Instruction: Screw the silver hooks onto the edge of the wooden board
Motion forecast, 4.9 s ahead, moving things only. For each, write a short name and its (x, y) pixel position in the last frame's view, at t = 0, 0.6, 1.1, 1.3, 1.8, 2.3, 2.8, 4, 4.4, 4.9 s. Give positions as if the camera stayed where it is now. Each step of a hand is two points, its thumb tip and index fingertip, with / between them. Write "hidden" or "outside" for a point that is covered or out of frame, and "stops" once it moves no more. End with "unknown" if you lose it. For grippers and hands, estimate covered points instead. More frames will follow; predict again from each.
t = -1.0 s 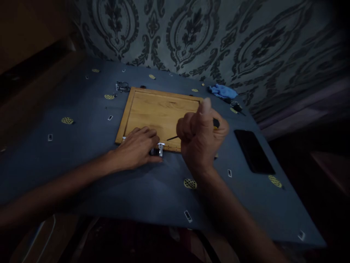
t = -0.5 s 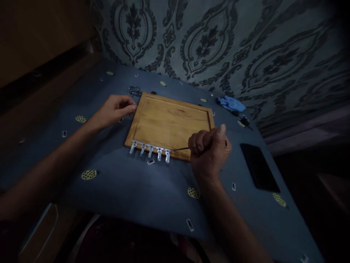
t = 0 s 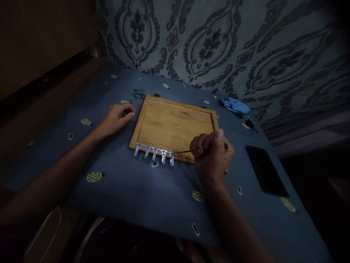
yellow and black screwdriver: (202, 149) (204, 152) (203, 152) (196, 148) (180, 142) (176, 141) (174, 139) (168, 131) stops
silver hook: hidden hidden hidden hidden hidden hidden hidden hidden (135, 94) (137, 104)
left hand: (135, 113)/(134, 115) (153, 169)/(150, 148) (152, 166)/(151, 151) (154, 167)/(151, 151) (157, 163)/(153, 151) (157, 164)/(154, 151) (157, 165)/(152, 152) (138, 96)/(136, 90) (137, 94)/(136, 88) (135, 103)/(133, 106)
right hand: (216, 127)/(206, 152) (222, 131)/(205, 157) (219, 126)/(203, 158) (206, 123)/(195, 154) (184, 118)/(176, 145) (175, 119)/(171, 144) (174, 112)/(175, 139) (177, 141)/(172, 141) (181, 143)/(177, 143) (180, 146)/(175, 146)

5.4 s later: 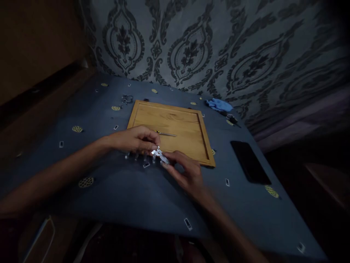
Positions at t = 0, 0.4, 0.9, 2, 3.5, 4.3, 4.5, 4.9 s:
silver hook: (160, 155) (172, 166) (171, 161) (172, 158) stops
left hand: (158, 151)/(156, 152) (172, 152)/(170, 154) (170, 170)/(169, 153) (172, 168)/(168, 157) stops
right hand: (164, 163)/(159, 155) (171, 177)/(168, 179) (171, 165)/(168, 170) (172, 162)/(167, 170) (178, 167)/(169, 159) stops

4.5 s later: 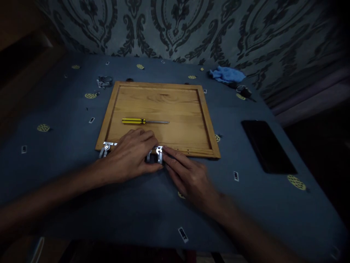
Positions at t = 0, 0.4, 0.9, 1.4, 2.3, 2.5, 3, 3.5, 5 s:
left hand: (160, 163)/(155, 152) (161, 164)/(156, 151) (159, 164)/(156, 151) (159, 163)/(156, 152) (159, 165)/(155, 151) (155, 161)/(151, 144) (157, 163)/(153, 151) (160, 164)/(153, 152) (160, 165)/(156, 150)

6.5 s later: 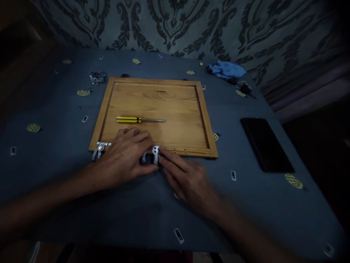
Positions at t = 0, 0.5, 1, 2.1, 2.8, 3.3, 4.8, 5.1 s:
left hand: (155, 163)/(152, 151) (154, 163)/(151, 151) (155, 165)/(152, 152) (156, 164)/(153, 151) (156, 164)/(151, 152) (148, 142)/(144, 133) (88, 93)/(85, 87) (91, 93)/(87, 87)

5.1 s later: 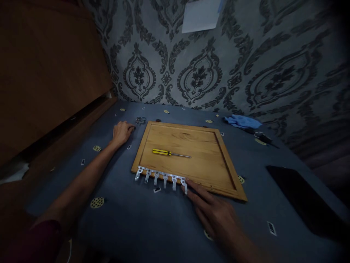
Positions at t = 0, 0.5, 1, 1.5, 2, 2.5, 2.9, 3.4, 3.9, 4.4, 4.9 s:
left hand: (135, 129)/(132, 125) (134, 129)/(132, 126) (143, 135)/(141, 134) (179, 170)/(175, 170) (183, 176)/(181, 178) (184, 179)/(182, 180) (186, 179)/(183, 180) (185, 179)/(183, 180) (186, 177)/(186, 177) (181, 178)/(179, 180) (178, 179)/(175, 177)

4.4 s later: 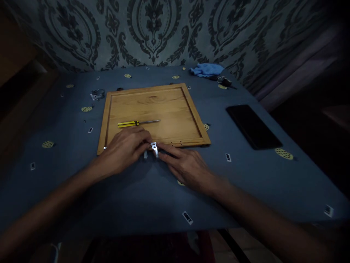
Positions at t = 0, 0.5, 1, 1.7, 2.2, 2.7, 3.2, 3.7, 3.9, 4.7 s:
left hand: (150, 144)/(149, 146) (149, 145)/(147, 145) (148, 145)/(146, 146) (154, 143)/(149, 143) (156, 143)/(149, 145) (154, 143)/(149, 145) (158, 143)/(152, 144) (161, 160)/(153, 147) (159, 158)/(152, 147) (157, 163)/(156, 147)

